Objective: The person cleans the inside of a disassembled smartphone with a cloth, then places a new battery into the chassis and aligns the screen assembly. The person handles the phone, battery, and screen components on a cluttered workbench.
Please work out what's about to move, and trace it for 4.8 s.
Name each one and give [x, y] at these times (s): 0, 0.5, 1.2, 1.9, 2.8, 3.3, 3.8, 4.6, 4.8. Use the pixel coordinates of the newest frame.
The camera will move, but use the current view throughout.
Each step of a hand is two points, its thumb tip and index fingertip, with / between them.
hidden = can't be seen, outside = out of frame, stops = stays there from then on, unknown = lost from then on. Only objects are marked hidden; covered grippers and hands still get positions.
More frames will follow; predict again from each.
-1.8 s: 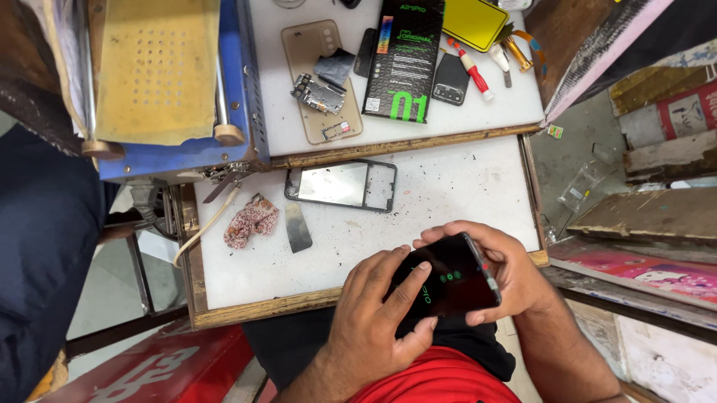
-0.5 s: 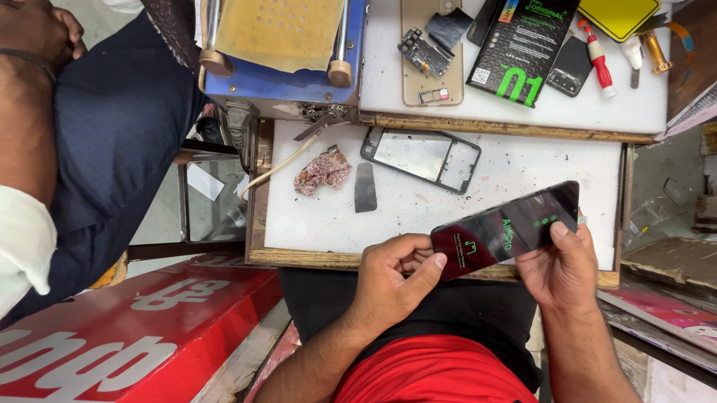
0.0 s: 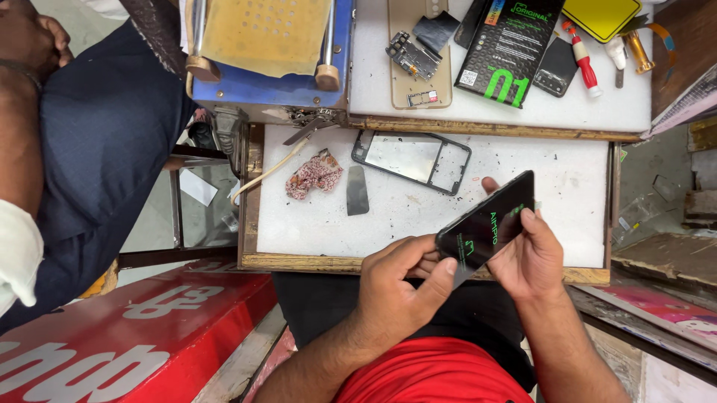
opened smartphone with black screen: [487, 228] [492, 227] [474, 236] [468, 237] [463, 244] [462, 245] [458, 244] stops
left hand: [451, 262]/[450, 240] [465, 292]/[479, 273] [457, 228]/[471, 203] [448, 226]/[461, 206] [451, 214]/[445, 172] [453, 222]/[451, 188] [450, 223]/[446, 193] [449, 225]/[445, 193] [449, 226]/[445, 199]
right hand: [527, 213]/[511, 188] [541, 187]/[487, 166] [526, 193]/[473, 171] [516, 194]/[465, 174] [460, 242]/[467, 177] [457, 244]/[462, 179] [452, 245]/[461, 183] [456, 251]/[460, 186] [455, 250]/[456, 185]

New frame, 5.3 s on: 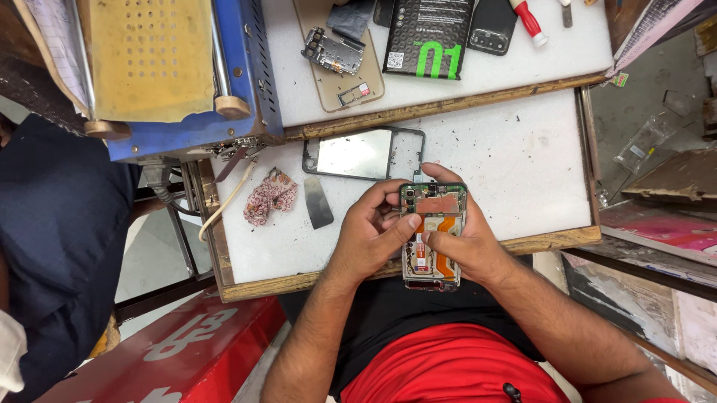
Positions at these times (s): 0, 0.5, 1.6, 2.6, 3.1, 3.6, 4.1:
opened smartphone with black screen: [432, 236] [433, 236] [456, 221] [457, 221] [455, 220] [457, 220] [452, 215]
silver phone battery: hidden hidden hidden hidden outside [367, 113] [325, 215]
black and green screen box: [429, 31] [429, 31] [429, 31] outside outside stops
left hand: [415, 220]/[414, 191] [419, 220]/[414, 189] [392, 317]/[367, 267] [540, 1]/outside [460, 38]/outside [363, 158]/[314, 72] [319, 257]/[309, 221]
right hand: [429, 236]/[426, 169] [429, 239]/[424, 170] [487, 173]/[460, 138] [489, 171]/[456, 139] [501, 167]/[457, 137] stops

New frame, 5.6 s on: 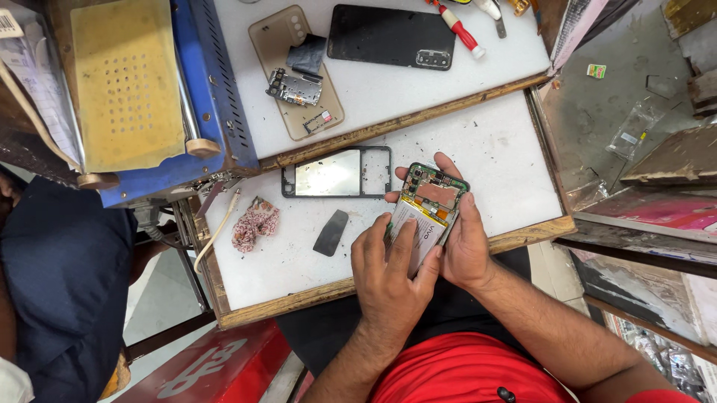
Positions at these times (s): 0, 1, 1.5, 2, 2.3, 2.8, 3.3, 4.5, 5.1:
opened smartphone with black screen: [423, 218] [420, 223] [405, 229] [374, 234] [374, 233] [369, 235] [369, 236] [382, 210] [338, 214]
silver phone battery: [414, 233] [417, 236] [402, 244] [374, 247] [372, 247] [372, 248] [371, 248] [373, 222] hidden
left hand: [439, 251]/[411, 221] [420, 247]/[413, 220] [396, 250]/[380, 222] [366, 255]/[349, 230] [371, 250]/[334, 217] [368, 215]/[352, 190] [370, 217]/[348, 183] [413, 247]/[375, 205] [309, 232]/[362, 187]
right hand: [471, 191]/[436, 155] [431, 229]/[422, 156] [414, 235]/[397, 190] [399, 246]/[381, 204] [399, 247]/[382, 207] [397, 252]/[382, 201] [395, 254]/[380, 213] [404, 223]/[397, 181] [439, 212]/[414, 197]

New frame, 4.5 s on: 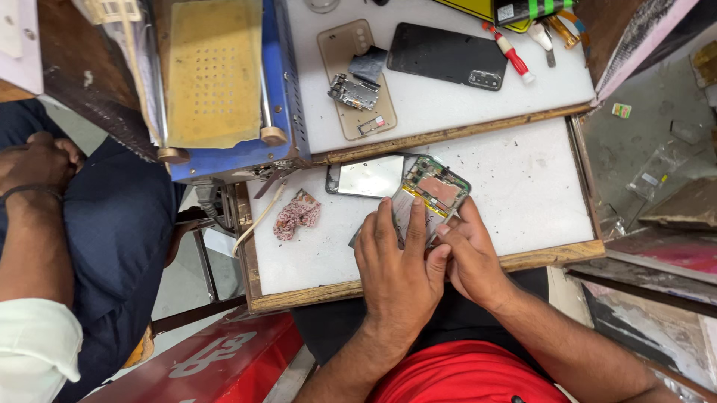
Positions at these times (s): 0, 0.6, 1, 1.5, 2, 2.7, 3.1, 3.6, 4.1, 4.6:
opened smartphone with black screen: [420, 210] [383, 208] [384, 225] [377, 232] [374, 233] [377, 232] [379, 232] [382, 232] [388, 231] [391, 229]
left hand: [450, 247]/[417, 204] [358, 221]/[405, 187] [345, 217]/[411, 212] [338, 218]/[403, 227] [337, 217]/[403, 231] [340, 218]/[407, 228] [345, 216]/[407, 225] [348, 215]/[410, 224] [351, 214]/[415, 219] [352, 215]/[417, 222]
right hand: [439, 225]/[435, 186] [477, 216]/[453, 201] [428, 213]/[414, 211] [413, 236]/[405, 241] [410, 232]/[402, 235] [413, 232]/[407, 234] [416, 231]/[410, 237] [418, 230]/[412, 236] [422, 227]/[416, 233] [427, 224]/[422, 230]

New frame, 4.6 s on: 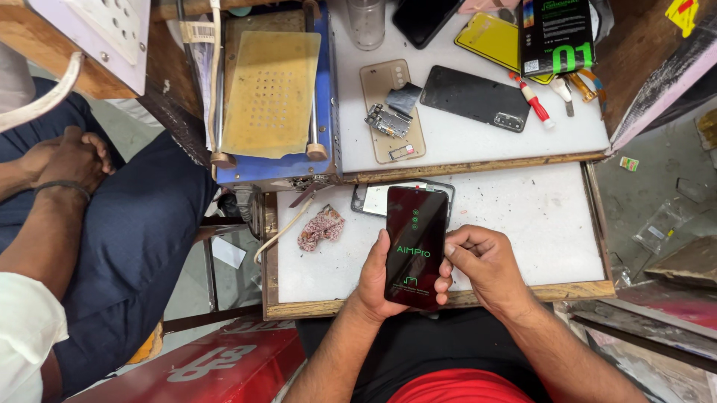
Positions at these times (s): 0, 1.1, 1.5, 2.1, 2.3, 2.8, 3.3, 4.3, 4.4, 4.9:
opened smartphone with black screen: [416, 247] [420, 247] [421, 247] [421, 249] [421, 250] [422, 247] [415, 236] [435, 230] [438, 232] [391, 247]
left hand: [382, 229]/[443, 242] [384, 229]/[445, 242] [384, 230]/[446, 242] [384, 230]/[445, 244] [385, 232]/[445, 245] [385, 230]/[447, 242] [375, 228]/[439, 233] [396, 209]/[459, 222] [401, 211]/[459, 223] [359, 243]/[421, 246]
right hand: [449, 246]/[444, 251] [453, 248]/[448, 251] [453, 248]/[448, 253] [454, 250]/[449, 253] [453, 250]/[449, 252] [456, 248]/[448, 245] [420, 303]/[451, 225] [452, 271]/[445, 263] [451, 271]/[446, 263] [538, 150]/[524, 121]

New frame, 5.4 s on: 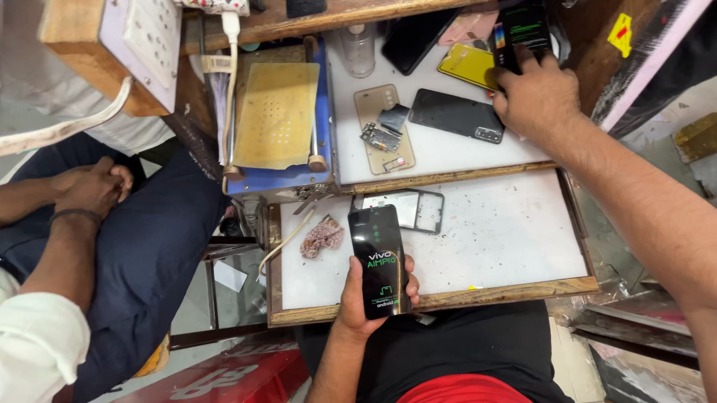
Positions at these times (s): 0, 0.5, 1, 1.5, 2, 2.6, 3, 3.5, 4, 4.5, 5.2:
opened smartphone with black screen: [379, 261] [376, 261] [369, 262] [413, 263] [416, 264] [416, 266] [417, 262] [417, 280] stops
black and green screen box: [523, 36] [538, 65] [421, 265] [435, 236] [435, 263] stops
phone mid-frame with silver plate: [400, 208] [400, 208] [400, 208] [400, 208] [391, 204] [415, 204] [412, 213] [413, 232] [391, 259] [413, 327] [443, 324]
left hand: [349, 256]/[401, 256] [346, 254]/[400, 255] [383, 298]/[372, 242] [415, 292]/[422, 250] [415, 294]/[423, 251] [423, 287]/[422, 248] [410, 266]/[413, 243] [353, 254]/[370, 253] [375, 284]/[364, 234] [391, 369]/[424, 269] [448, 346]/[422, 262]
right hand: [498, 98]/[497, 75] [577, 120]/[562, 98] [486, 284]/[460, 282] [469, 240]/[452, 221] [439, 225]/[432, 213] [438, 228]/[435, 221] [440, 264]/[436, 254] [470, 246]/[473, 213] [457, 278]/[443, 271] [462, 290]/[456, 262] [464, 257]/[460, 249]

